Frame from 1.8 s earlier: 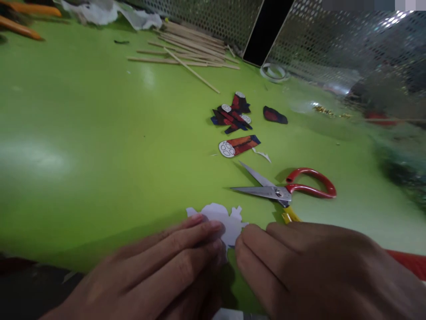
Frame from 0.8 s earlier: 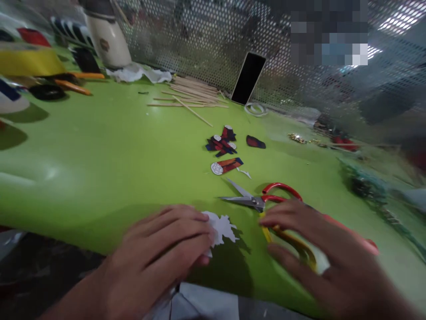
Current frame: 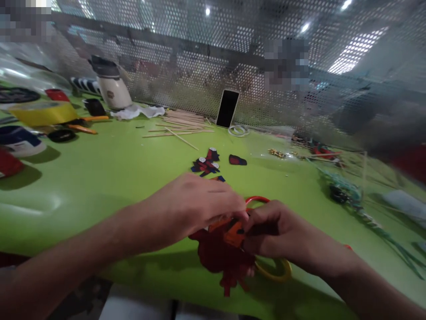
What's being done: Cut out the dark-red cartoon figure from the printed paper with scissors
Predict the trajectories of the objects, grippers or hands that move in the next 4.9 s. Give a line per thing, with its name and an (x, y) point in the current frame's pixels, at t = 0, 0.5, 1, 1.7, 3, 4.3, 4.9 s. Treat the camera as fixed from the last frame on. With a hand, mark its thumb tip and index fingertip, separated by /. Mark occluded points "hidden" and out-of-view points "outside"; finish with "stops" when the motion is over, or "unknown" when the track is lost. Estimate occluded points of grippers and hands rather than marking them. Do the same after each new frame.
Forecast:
dark-red paper cartoon figure: (225, 249) (236, 261) (240, 245) (244, 202) (231, 177) (226, 145) (229, 150)
scissors with red and yellow handles: (261, 233) (261, 233) (261, 233) (261, 233) (236, 217) (305, 167) (282, 206)
left hand: (223, 206)/(240, 221) (244, 214)/(242, 233) (251, 208)/(253, 203) (259, 221)/(240, 228) (246, 193)/(233, 192) (230, 163)/(223, 171) (227, 162)/(221, 168)
right hand: (238, 252)/(239, 257) (256, 291)/(254, 261) (249, 256)/(246, 244) (245, 228)/(240, 207) (265, 251)/(243, 228) (327, 206)/(281, 158) (295, 254)/(263, 209)

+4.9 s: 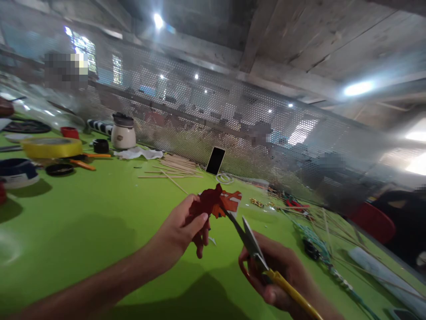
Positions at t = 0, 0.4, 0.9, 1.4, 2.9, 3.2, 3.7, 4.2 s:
dark-red paper cartoon figure: (216, 202) (220, 210) (217, 202) (222, 211) (225, 211) (225, 219) (225, 228) (227, 226)
scissors with red and yellow handles: (257, 258) (256, 259) (252, 255) (245, 256) (246, 258) (247, 264) (257, 276) (257, 277)
left hand: (214, 212)/(209, 217) (217, 224)/(211, 224) (212, 215)/(206, 208) (215, 215)/(208, 217) (208, 216)/(212, 208) (209, 218)/(215, 209) (209, 225)/(214, 216) (211, 222)/(214, 217)
right hand: (267, 309)/(243, 262) (268, 310)/(238, 262) (247, 287)/(253, 256) (245, 282)/(250, 262) (243, 287)/(233, 236) (242, 302)/(238, 275) outside/(245, 289) outside/(249, 277)

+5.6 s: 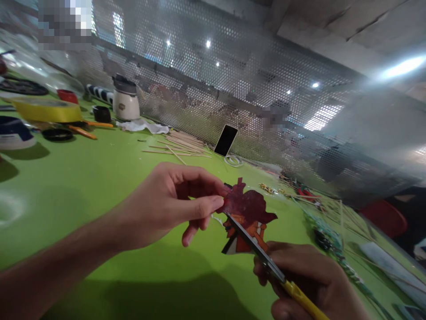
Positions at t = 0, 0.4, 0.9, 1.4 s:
dark-red paper cartoon figure: (247, 213) (247, 214) (245, 218) (244, 224)
right hand: (279, 319)/(272, 262) outside/(273, 261) (269, 313)/(274, 262) outside/(275, 264)

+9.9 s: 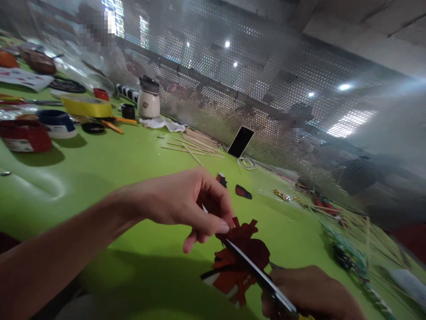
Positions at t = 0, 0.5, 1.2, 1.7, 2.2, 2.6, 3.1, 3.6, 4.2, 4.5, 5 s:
dark-red paper cartoon figure: (241, 258) (248, 227) (258, 230) (259, 226) (258, 231) (250, 239) (247, 244) (246, 247) (246, 249) (245, 255) (248, 264)
left hand: (231, 236)/(228, 235) (231, 205)/(226, 209) (248, 222)/(234, 220) (262, 253)/(248, 242) (259, 266)/(248, 251) (258, 268)/(246, 253) (242, 270)/(245, 259) (242, 267)/(248, 262) (260, 268)/(250, 265) (255, 275)/(250, 271) (251, 277)/(248, 275)

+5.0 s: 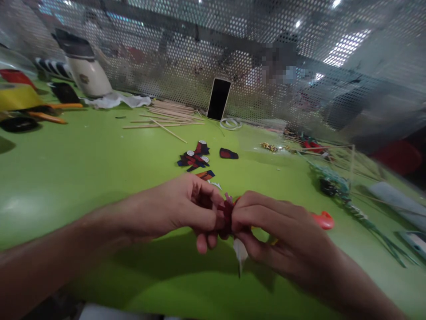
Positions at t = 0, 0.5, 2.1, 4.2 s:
dark-red paper cartoon figure: (228, 222) (229, 222) (242, 196) (214, 162)
left hand: (232, 234)/(228, 233) (230, 235)/(233, 240) (226, 218)/(207, 227) (222, 169)/(225, 168)
right hand: (237, 232)/(233, 243) (244, 226)/(234, 244) (306, 240)/(299, 210) (341, 285)/(334, 301)

